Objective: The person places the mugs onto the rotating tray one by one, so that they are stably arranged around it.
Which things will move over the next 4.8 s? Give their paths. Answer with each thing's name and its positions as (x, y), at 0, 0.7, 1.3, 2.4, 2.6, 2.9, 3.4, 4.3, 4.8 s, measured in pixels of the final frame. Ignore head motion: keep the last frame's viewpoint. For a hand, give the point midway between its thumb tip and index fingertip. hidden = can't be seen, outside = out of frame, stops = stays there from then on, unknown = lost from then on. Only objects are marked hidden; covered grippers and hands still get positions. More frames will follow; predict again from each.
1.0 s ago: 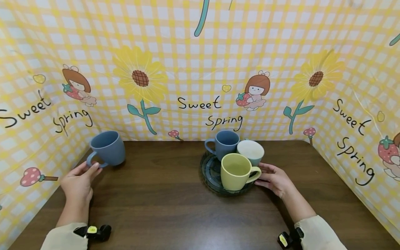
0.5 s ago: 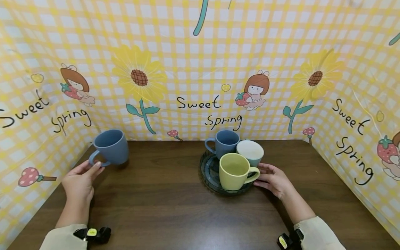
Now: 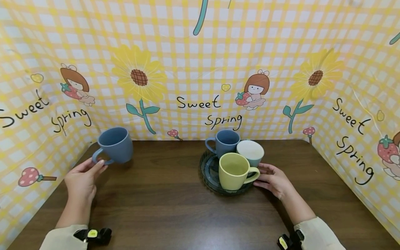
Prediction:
blue mug: (116, 145) (124, 144) (129, 143) (142, 144) (144, 144) (146, 145) (152, 146) (160, 147) (166, 147)
yellow-green mug: (234, 172) (232, 171) (231, 172) (228, 171) (228, 171) (229, 171) (229, 171) (226, 170) (224, 170)
teal mug with white inside: (250, 154) (250, 155) (250, 156) (251, 159) (251, 159) (250, 159) (251, 159) (251, 161) (250, 163)
blue mug: (227, 143) (228, 142) (229, 142) (231, 142) (231, 142) (231, 142) (231, 142) (234, 142) (235, 142)
left hand: (97, 157) (104, 156) (108, 155) (120, 155) (121, 154) (124, 155) (130, 156) (138, 157) (144, 157)

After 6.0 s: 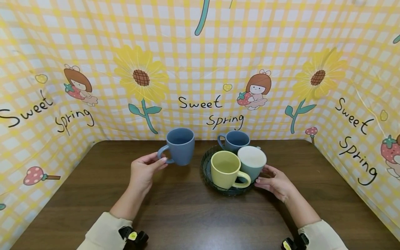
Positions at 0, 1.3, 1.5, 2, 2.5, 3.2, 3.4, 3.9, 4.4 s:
blue mug: (181, 147) (201, 146) (205, 146) (212, 145) (214, 145) (215, 146) (215, 146) (216, 145) (218, 143)
left hand: (159, 155) (179, 154) (183, 154) (191, 154) (196, 157) (200, 164) (199, 165) (194, 166) (183, 167)

